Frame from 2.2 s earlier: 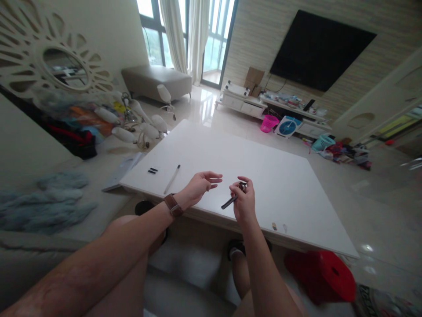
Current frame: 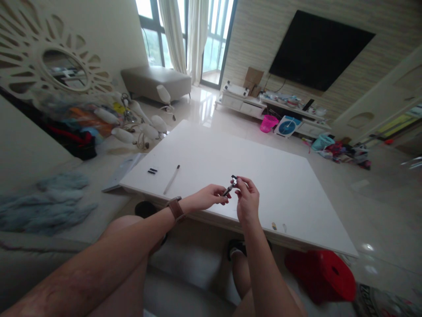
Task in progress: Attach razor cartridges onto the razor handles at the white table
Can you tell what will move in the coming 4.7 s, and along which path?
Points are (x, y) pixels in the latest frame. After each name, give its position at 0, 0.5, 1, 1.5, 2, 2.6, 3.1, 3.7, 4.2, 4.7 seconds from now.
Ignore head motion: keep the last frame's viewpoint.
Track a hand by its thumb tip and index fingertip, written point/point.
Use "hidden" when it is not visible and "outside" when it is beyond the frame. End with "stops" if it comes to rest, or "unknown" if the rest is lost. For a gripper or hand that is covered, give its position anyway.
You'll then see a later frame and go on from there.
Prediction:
black and silver razor handle: (228, 190) (228, 186) (229, 185) (230, 185) (230, 184) (220, 184) (211, 169) (168, 168) (171, 174) (165, 179)
left hand: (229, 201)/(231, 200) (233, 191)/(232, 194) (231, 187)/(227, 197) (229, 186)/(224, 197) (229, 185)/(225, 196) (230, 188)/(224, 198) (220, 173)/(220, 177) (168, 172)/(167, 170) (167, 179)/(167, 175) (167, 178)/(165, 173)
right hand: (239, 179)/(238, 178) (236, 181)/(236, 181) (237, 180)/(236, 181) (236, 181)/(235, 184) (236, 180)/(236, 184) (234, 181)/(236, 187) (238, 181)/(240, 185) (239, 181)/(239, 184) (240, 180)/(239, 183) (234, 182)/(237, 181)

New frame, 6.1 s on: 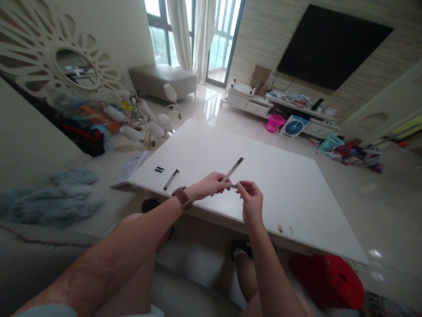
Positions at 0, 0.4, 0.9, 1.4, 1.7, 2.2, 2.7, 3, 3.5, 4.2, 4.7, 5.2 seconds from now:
razor cartridge: (234, 186) (235, 202) (233, 184) (226, 175) (226, 176) (226, 176) (226, 176) (225, 174) (224, 176) (223, 181) stops
beige toothbrush with dark bristles: (231, 172) (234, 183) (260, 185) (238, 186) (238, 186) (238, 185) (238, 186) (235, 188) (234, 190) (239, 187) (240, 185) (237, 189)
left hand: (233, 185)/(230, 189) (233, 200)/(230, 203) (231, 184)/(229, 185) (225, 176)/(223, 173) (226, 176)/(221, 173) (226, 176)/(220, 173) (227, 177)/(225, 173) (225, 180)/(227, 173) (224, 175)/(225, 174) (227, 179)/(226, 178) stops
right hand: (238, 183)/(240, 183) (231, 185)/(226, 183) (260, 178)/(255, 181) (237, 185)/(233, 188) (238, 185)/(234, 190) (239, 185)/(235, 190) (238, 185)/(234, 190) (235, 186)/(231, 190) (234, 188)/(229, 192) (238, 186)/(234, 188) stops

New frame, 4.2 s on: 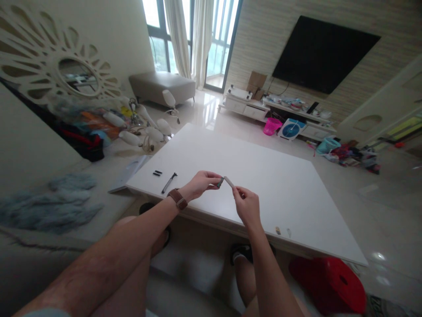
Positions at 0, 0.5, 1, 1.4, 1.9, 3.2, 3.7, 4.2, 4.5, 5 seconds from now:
razor cartridge: (220, 183) (221, 182) (221, 182) (221, 181) (220, 179) (224, 181) (227, 185) stops
beige toothbrush with dark bristles: (235, 188) (236, 187) (233, 191) (241, 185) (230, 189) (231, 192) (236, 192) (243, 192) stops

